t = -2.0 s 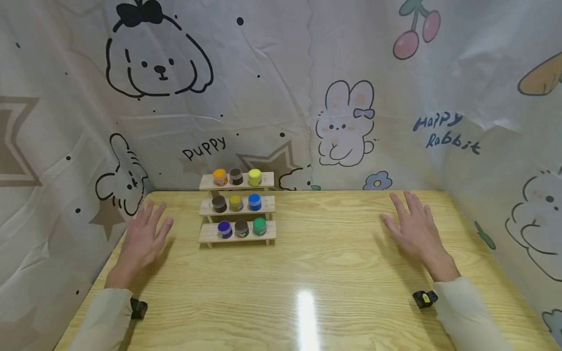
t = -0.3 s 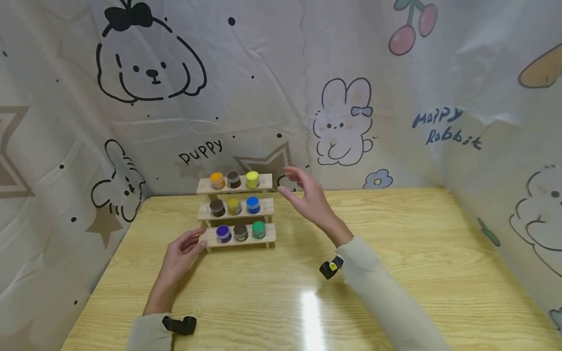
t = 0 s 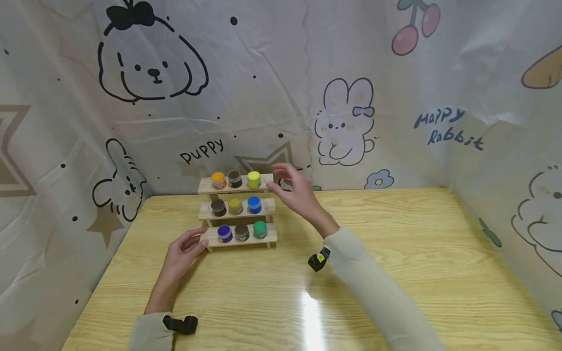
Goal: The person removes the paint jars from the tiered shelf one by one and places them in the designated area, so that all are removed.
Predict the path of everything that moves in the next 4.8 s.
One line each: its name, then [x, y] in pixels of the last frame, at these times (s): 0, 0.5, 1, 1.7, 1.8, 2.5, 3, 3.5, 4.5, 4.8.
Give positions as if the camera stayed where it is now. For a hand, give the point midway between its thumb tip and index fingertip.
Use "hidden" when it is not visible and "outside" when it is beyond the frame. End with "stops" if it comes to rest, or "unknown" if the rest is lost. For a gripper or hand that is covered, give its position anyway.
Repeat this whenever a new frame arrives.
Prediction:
bright yellow paint jar: [254, 179] [254, 179] [254, 179] [275, 179] [280, 179] [297, 195] [298, 202] [299, 203] hidden hidden
right hand: [270, 176] [257, 175] [255, 176] [275, 177] [280, 178] [297, 194] [297, 200] [298, 201] [286, 183] [261, 177]

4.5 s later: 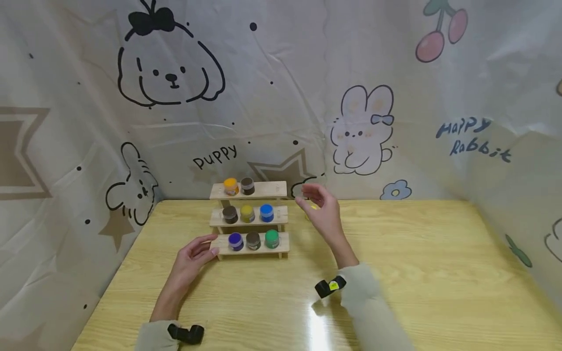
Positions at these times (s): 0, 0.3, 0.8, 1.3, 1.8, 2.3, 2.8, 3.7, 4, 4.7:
dark brown paint jar: [248, 186] [248, 186] [248, 186] [247, 186] [247, 186] [262, 190] [285, 191] [331, 199] [334, 206] [337, 211]
right hand: [300, 191] [275, 185] [254, 180] [247, 182] [245, 184] [260, 187] [283, 189] [327, 195] [331, 203] [333, 208]

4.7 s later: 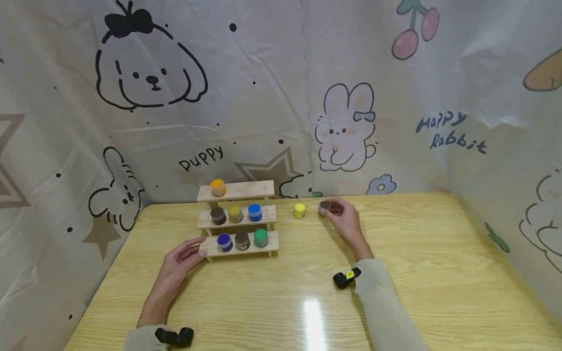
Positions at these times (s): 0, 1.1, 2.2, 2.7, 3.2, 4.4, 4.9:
orange paint jar: [218, 187] [218, 187] [218, 187] [218, 187] [218, 187] [220, 187] [229, 183]
right hand: [321, 204] [323, 202] [282, 186] [246, 179] [227, 179] [219, 185] [228, 181]

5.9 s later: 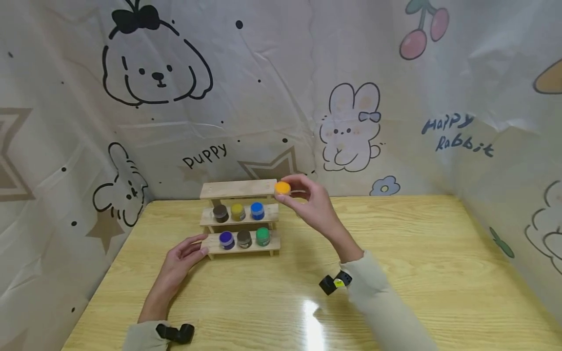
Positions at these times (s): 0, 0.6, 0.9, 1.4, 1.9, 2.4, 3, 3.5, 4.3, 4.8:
orange paint jar: [283, 191] [320, 191] [329, 191] [343, 197] [352, 204] [351, 208] stops
right hand: [279, 189] [316, 189] [326, 189] [339, 194] [348, 201] [348, 204] [349, 206] [354, 195] [323, 194] [300, 201]

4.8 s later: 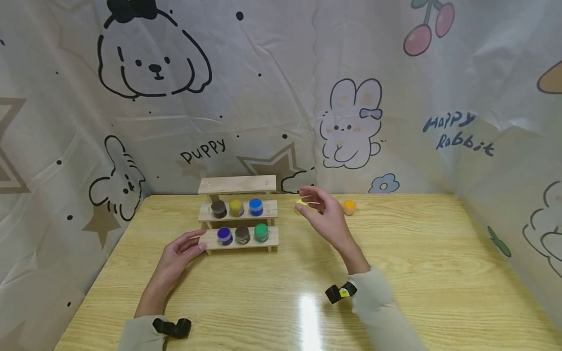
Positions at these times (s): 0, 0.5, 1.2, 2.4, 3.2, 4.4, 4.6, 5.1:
blue paint jar: [256, 207] [256, 207] [256, 207] [274, 211] [298, 214] [303, 224] stops
right hand: [298, 197] [265, 205] [255, 204] [274, 207] [298, 211] [302, 221] [302, 221] [304, 211]

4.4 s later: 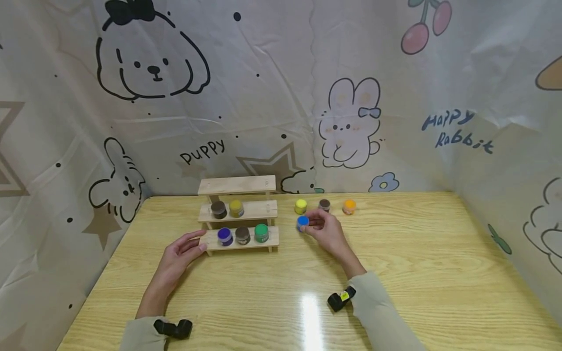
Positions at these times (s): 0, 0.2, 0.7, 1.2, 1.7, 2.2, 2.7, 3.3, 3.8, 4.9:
mustard yellow paint jar: [236, 209] [236, 209] [236, 209] [236, 209] [236, 209] [236, 209] [236, 208] [238, 207] [251, 206] [304, 212]
right hand: [302, 221] [302, 221] [304, 210] [282, 206] [254, 203] [238, 204] [237, 205] [239, 205] [251, 204] [302, 211]

